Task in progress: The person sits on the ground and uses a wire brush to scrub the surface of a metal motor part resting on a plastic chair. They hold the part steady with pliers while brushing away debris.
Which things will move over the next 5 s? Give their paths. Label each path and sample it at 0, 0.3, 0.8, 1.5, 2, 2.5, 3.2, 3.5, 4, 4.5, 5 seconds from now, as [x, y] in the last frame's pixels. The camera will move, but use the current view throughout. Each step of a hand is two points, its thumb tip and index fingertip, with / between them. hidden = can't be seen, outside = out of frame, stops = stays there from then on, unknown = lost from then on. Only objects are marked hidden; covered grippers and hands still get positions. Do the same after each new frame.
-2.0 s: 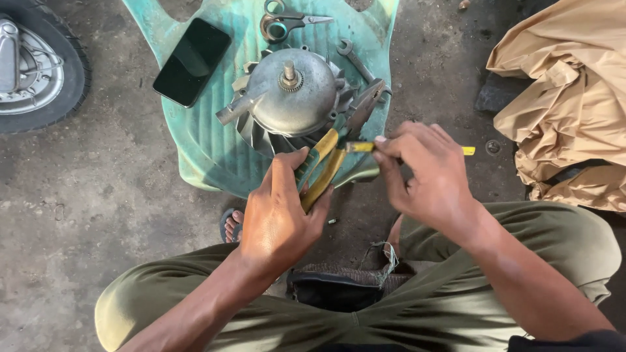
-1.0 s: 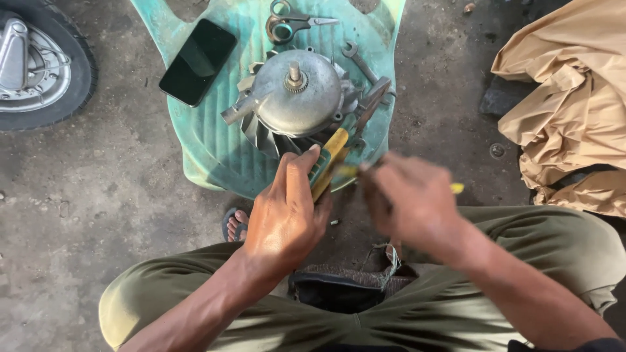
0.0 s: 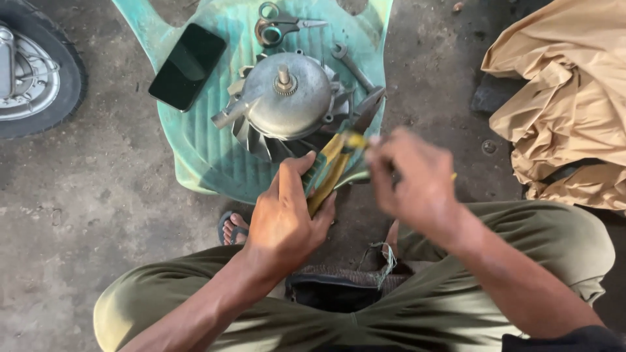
pliers with yellow and green handles: [341, 148] [340, 148] [341, 149] [346, 139] [352, 137] [333, 131] [359, 148] [358, 151] [348, 162] [338, 153] [332, 156]
small yellow wire brush: [393, 156] [390, 147] [393, 156] [423, 117] [428, 119] [390, 128] [386, 142] [387, 139] [370, 153] [392, 174] [381, 183]
left hand: [328, 193]/[309, 158] [329, 197]/[308, 159] [335, 201]/[309, 159] [320, 171]/[307, 147] [306, 161]/[310, 152] [282, 157]/[295, 151] [327, 181]/[336, 180] [336, 204]/[330, 177] [347, 201]/[345, 182] [315, 192]/[317, 176] [289, 191]/[306, 187]
right hand: [371, 158]/[375, 167] [376, 142]/[380, 150] [369, 154]/[376, 165] [427, 123]/[424, 123] [431, 122]/[430, 114] [393, 139]/[394, 126] [368, 149]/[376, 138] [368, 148]/[378, 139] [354, 164]/[354, 155] [368, 179]/[372, 175] [343, 182]/[350, 181]

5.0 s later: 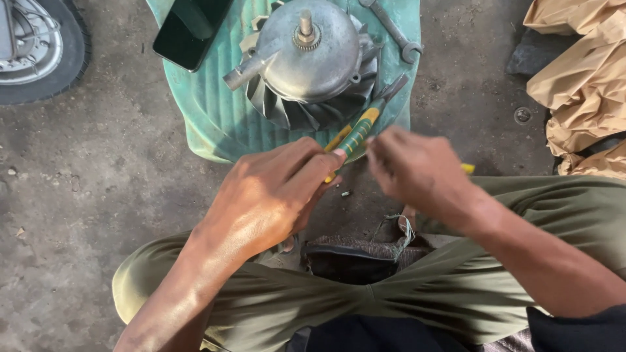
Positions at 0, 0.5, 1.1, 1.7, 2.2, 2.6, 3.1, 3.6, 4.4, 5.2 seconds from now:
small yellow wire brush: [411, 156] [394, 176] [393, 179] [406, 167] [392, 183] [399, 175] [380, 192] stops
left hand: [313, 164]/[333, 161] [329, 165]/[335, 162] [313, 163]/[334, 169] [335, 168]/[339, 162] [317, 170]/[340, 163] [330, 168]/[338, 160] [324, 166]/[344, 163] [318, 168]/[346, 162] [327, 171]/[346, 164] [331, 168]/[345, 169]
right hand: [368, 154]/[376, 154] [357, 173]/[364, 175] [353, 179]/[361, 179] [364, 163]/[371, 167] [349, 177]/[366, 179] [356, 169]/[367, 172] [343, 193]/[347, 191] [339, 199]/[353, 206] [342, 195]/[360, 209] [343, 194]/[361, 210]

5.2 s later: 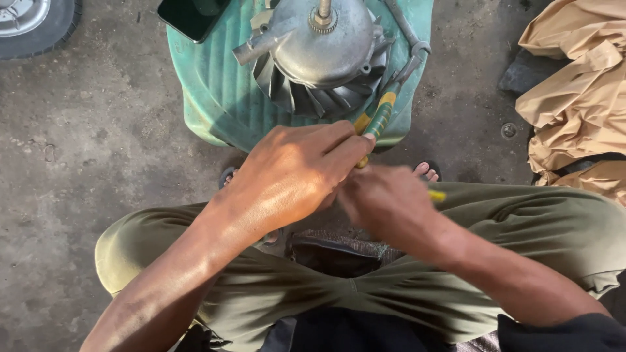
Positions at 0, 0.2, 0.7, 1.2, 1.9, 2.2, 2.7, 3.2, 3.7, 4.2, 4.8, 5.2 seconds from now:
pliers with yellow and green handles: [381, 108] [384, 108] [383, 107] [386, 106] [384, 106] [386, 106] [385, 105] [386, 104] [385, 102] [383, 115] [367, 161] [374, 151]
small yellow wire brush: [385, 186] [401, 173] [405, 169] [396, 168] [403, 173] [398, 178] [416, 151] [413, 140] [446, 131] [450, 103] [405, 118] [392, 131]
left hand: [344, 149]/[359, 150] [336, 148]/[352, 159] [348, 142]/[351, 159] [362, 145]/[361, 152] [368, 148]/[367, 149] [362, 144]/[365, 149] [361, 145]/[360, 152] [352, 142]/[353, 161] [374, 152]/[364, 149] [376, 183]/[378, 175] [360, 221]/[367, 208] [339, 232]/[362, 207]
right hand: [345, 182]/[361, 200] [354, 164]/[358, 158] [357, 159]/[365, 161] [348, 166]/[364, 164] [352, 167]/[358, 167] [352, 171]/[357, 171] [370, 154]/[381, 161] [399, 161]/[379, 175] [397, 147]/[399, 141] [429, 118]/[434, 98] [360, 144]/[363, 125] [365, 140]/[368, 131]

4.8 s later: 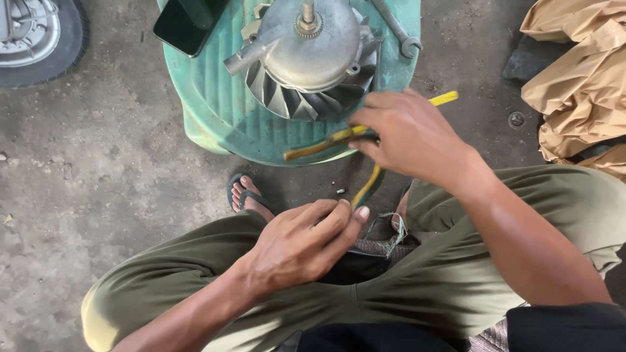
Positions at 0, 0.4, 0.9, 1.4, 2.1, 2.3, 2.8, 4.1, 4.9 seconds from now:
pliers with yellow and green handles: [360, 161] [362, 152] [356, 146] [318, 137] [314, 142] [314, 140] [321, 148] [322, 158] [325, 153]
small yellow wire brush: [396, 116] [382, 130] [398, 130] [423, 114] [401, 123] [394, 142] [401, 143] [448, 93] [428, 113]
left hand: [354, 222]/[360, 209] [327, 234]/[351, 209] [355, 185]/[329, 121] [339, 146]/[325, 145] [330, 156]/[315, 156] [328, 164]/[312, 162] [330, 173]/[312, 168] [330, 179]/[312, 171] [292, 167]/[304, 169]
right hand: [354, 145]/[355, 126] [356, 141]/[359, 132] [367, 122]/[393, 124] [392, 127]/[390, 106] [387, 133]/[389, 118] [363, 148]/[368, 153] [369, 140]/[378, 158] [424, 83]/[429, 111] [413, 113]/[423, 119]

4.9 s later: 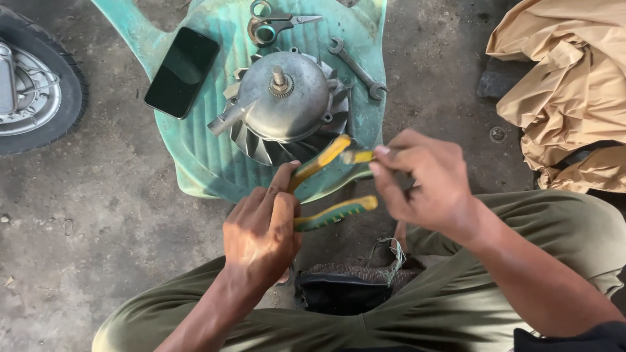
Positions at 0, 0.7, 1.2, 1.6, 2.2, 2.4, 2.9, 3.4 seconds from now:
pliers with yellow and green handles: [303, 200] [305, 207] [314, 200] [316, 197] [314, 196] [316, 189] [314, 194] [313, 195]
small yellow wire brush: [391, 157] [390, 143] [363, 191] [371, 182] [377, 172] [359, 197] [353, 202] [353, 201]
left hand: [274, 216]/[284, 218] [321, 219]/[300, 193] [327, 226]/[308, 193] [329, 224]/[314, 195] [326, 218]/[311, 190] [327, 220]/[310, 188] [325, 218]/[309, 180] [317, 223]/[312, 169]
right hand: [377, 158]/[387, 163] [388, 146]/[389, 135] [330, 197]/[339, 202] [345, 178]/[358, 189] [344, 173]/[357, 189] [330, 202]/[343, 214] [329, 204]/[339, 220] [327, 211]/[341, 222]

